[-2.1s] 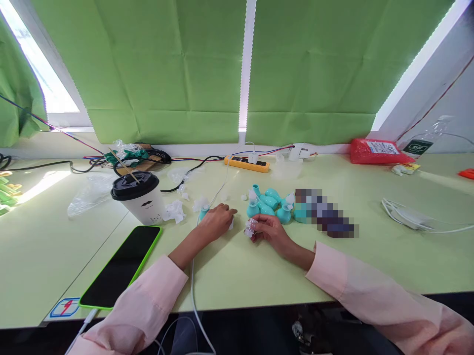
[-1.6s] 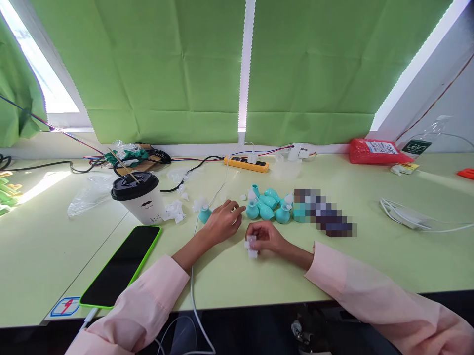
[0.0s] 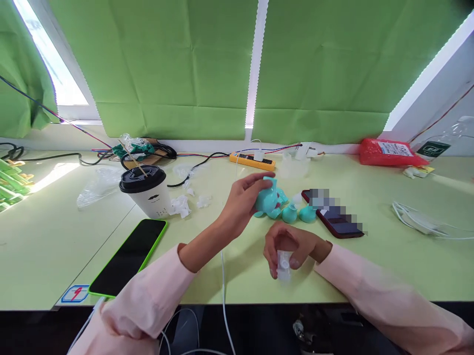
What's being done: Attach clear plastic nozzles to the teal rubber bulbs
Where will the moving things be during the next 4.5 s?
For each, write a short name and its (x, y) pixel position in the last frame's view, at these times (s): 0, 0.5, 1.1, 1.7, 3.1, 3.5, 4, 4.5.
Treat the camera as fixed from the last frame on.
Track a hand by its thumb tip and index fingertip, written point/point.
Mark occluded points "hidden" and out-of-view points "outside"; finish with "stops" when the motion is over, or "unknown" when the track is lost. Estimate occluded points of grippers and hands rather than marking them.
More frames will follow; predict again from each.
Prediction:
teal rubber bulb: (267, 198) (243, 228) (239, 233) (241, 228) (271, 235) (271, 237) (269, 234) (272, 238)
teal rubber bulb with nozzle: hidden hidden hidden hidden (229, 213) (239, 184) stops
clear plastic nozzle base: (284, 264) (264, 225) (256, 233) (261, 225) (274, 212) (273, 214) (265, 212) (260, 220)
left hand: (271, 182)/(277, 176) (256, 214)/(258, 222) (253, 220)/(247, 231) (260, 225)/(257, 222) (232, 219)/(233, 211) (239, 184)/(235, 179) (234, 187)/(237, 183) (215, 209)/(219, 207)
right hand: (297, 272)/(278, 263) (266, 231)/(265, 222) (263, 240)/(255, 232) (262, 233)/(258, 223) (270, 220)/(268, 215) (269, 222)/(266, 217) (270, 217)/(254, 210) (265, 218)/(255, 229)

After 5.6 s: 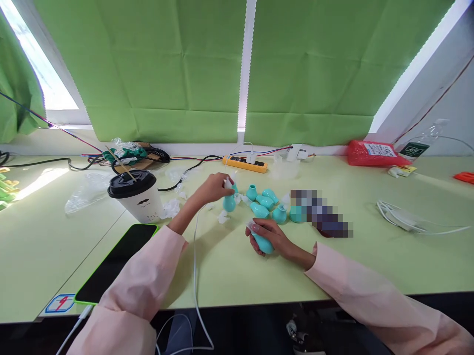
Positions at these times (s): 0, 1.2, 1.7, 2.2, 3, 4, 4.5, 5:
teal rubber bulb: (263, 243) (264, 244) (263, 245) (262, 244) (261, 233) (259, 240) (261, 231) (200, 212)
teal rubber bulb with nozzle: (230, 201) (220, 190) stops
clear plastic nozzle base: (251, 227) (252, 228) (250, 231) (251, 229) (246, 227) (244, 238) (245, 226) (203, 198)
clear plastic nozzle tip: hidden hidden hidden hidden (238, 224) (236, 236) (236, 222) (204, 189)
left hand: (234, 192)/(234, 187) (230, 198)/(233, 196) (214, 203)/(219, 203) (217, 212)/(218, 210) (235, 224)/(242, 224) (236, 241)/(239, 242) (240, 227)/(245, 222) (207, 188)/(207, 188)
right hand: (253, 226)/(250, 236) (254, 233)/(248, 237) (251, 232)/(248, 240) (250, 235)/(247, 238) (248, 236)/(246, 224) (247, 245)/(242, 233) (245, 236)/(245, 227) (250, 232)/(248, 216)

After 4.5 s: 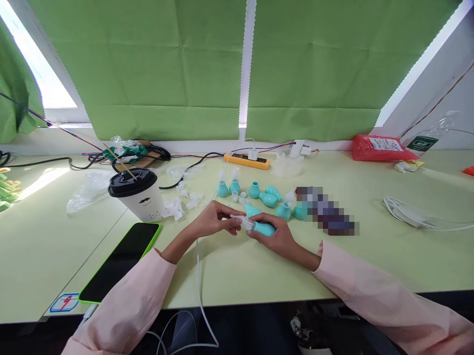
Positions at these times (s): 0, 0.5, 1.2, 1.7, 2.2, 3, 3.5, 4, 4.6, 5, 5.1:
teal rubber bulb: (264, 229) (201, 211) stops
clear plastic nozzle base: (248, 224) (204, 196) (196, 203) stops
clear plastic nozzle base: (236, 197) (236, 197) (236, 197) hidden hidden (239, 206) (246, 225) stops
small white plastic cap: (227, 219) (227, 219) (227, 219) hidden hidden (248, 224) (251, 230) stops
clear plastic nozzle tip: (239, 220) (205, 187) hidden hidden hidden (195, 197) stops
left hand: (243, 226)/(248, 220) (209, 186)/(208, 186) (206, 189)/(207, 195) (197, 187)/(198, 193) (230, 197)/(240, 193) (243, 210)/(243, 202) (249, 230)/(248, 219) (247, 224)/(245, 217) stops
right hand: (248, 234)/(248, 225) (253, 230)/(251, 214) (246, 226)/(239, 218) (225, 212)/(219, 211) (225, 213)/(228, 223) (252, 229)/(246, 226) (254, 224)/(253, 217) stops

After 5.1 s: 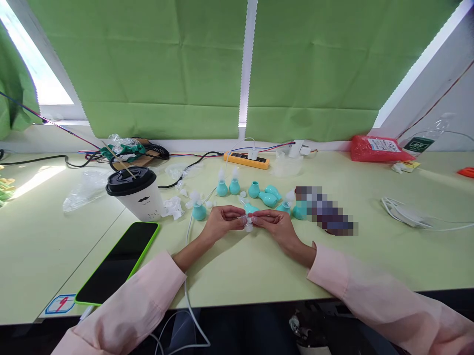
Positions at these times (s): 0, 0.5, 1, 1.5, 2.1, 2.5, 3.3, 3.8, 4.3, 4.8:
teal rubber bulb: (269, 199) (269, 199) (269, 199) (269, 199) (269, 199) (269, 199) (266, 199) (260, 200) stops
clear plastic nozzle base: (248, 223) (248, 221) (247, 219) (247, 219) (236, 208) (236, 207) (231, 210) (230, 213) (237, 215) (235, 214)
left hand: (249, 220)/(247, 214) (249, 222)/(249, 213) (247, 218)/(247, 207) (250, 221)/(253, 216) (238, 206)/(240, 204) (236, 204)/(238, 196) (231, 205)/(237, 197) (230, 205)/(239, 201) (238, 216)/(247, 220) (236, 215)/(245, 215)
right hand: (254, 220)/(253, 214) (253, 222)/(254, 215) (254, 222)/(253, 218) (252, 229)/(250, 220) (248, 226)/(242, 210) (247, 223)/(243, 205) (246, 218)/(250, 196) (247, 220)/(244, 206) (246, 219)/(248, 202) (248, 216)/(247, 209)

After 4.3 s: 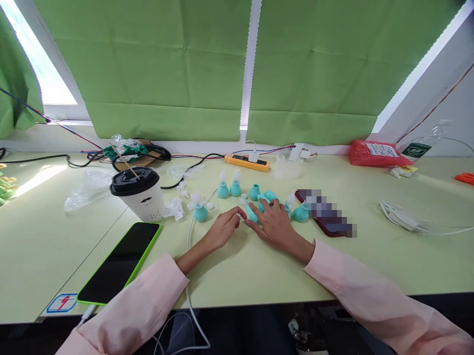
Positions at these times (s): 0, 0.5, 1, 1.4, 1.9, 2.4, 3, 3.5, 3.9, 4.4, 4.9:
teal rubber bulb with nozzle: (251, 213) (251, 213) (249, 216) (247, 212) (238, 215) (237, 207) (240, 213) (236, 208) stops
teal rubber bulb: (261, 205) (260, 206) (261, 209) (259, 217) (254, 224) (255, 224) (255, 223) (255, 223) (259, 222) (264, 223) (265, 229)
clear plastic nozzle base: (238, 217) (237, 216) (236, 216) hidden hidden hidden hidden hidden hidden (244, 227) (245, 219)
left hand: (239, 218)/(248, 222) (237, 217)/(246, 216) (243, 218)/(248, 209) (245, 225)/(253, 226) (245, 224)/(232, 218) (241, 214)/(232, 215) (240, 222)/(234, 213) (233, 217)/(228, 208) (236, 219)/(229, 218) (246, 231)/(248, 217) (249, 221)/(243, 216)
right hand: (247, 221)/(249, 204) (249, 218)/(248, 211) (253, 214)/(255, 212) (253, 218)/(254, 213) (250, 224)/(248, 219) (251, 224)/(250, 219) (251, 222)/(245, 205) (252, 223)/(245, 212) (255, 228)/(252, 219) (263, 231)/(257, 215) (256, 233)/(258, 222)

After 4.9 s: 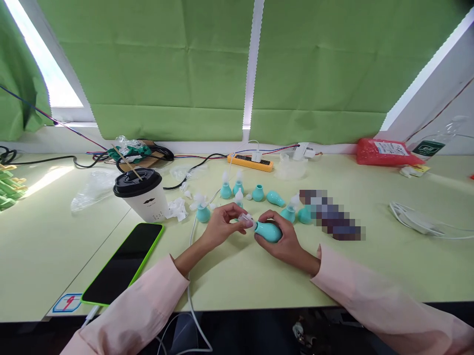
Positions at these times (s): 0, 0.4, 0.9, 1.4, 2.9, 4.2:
teal rubber bulb: (268, 232) (263, 234) (260, 239) (259, 240) (267, 230) (275, 231)
clear plastic nozzle base: (247, 221) (247, 222) (245, 234) (246, 237) (248, 225) (256, 227)
clear plastic nozzle tip: hidden hidden (224, 214) (224, 214) hidden (245, 224)
left hand: (252, 223)/(246, 217) (252, 222)/(242, 218) (245, 216)/(245, 233) (245, 220)/(245, 234) (221, 220)/(229, 210) (249, 227)/(250, 219)
right hand: (259, 235)/(261, 224) (255, 235)/(258, 227) (252, 242)/(254, 234) (250, 244)/(253, 235) (253, 234)/(256, 228) (263, 235)/(264, 227)

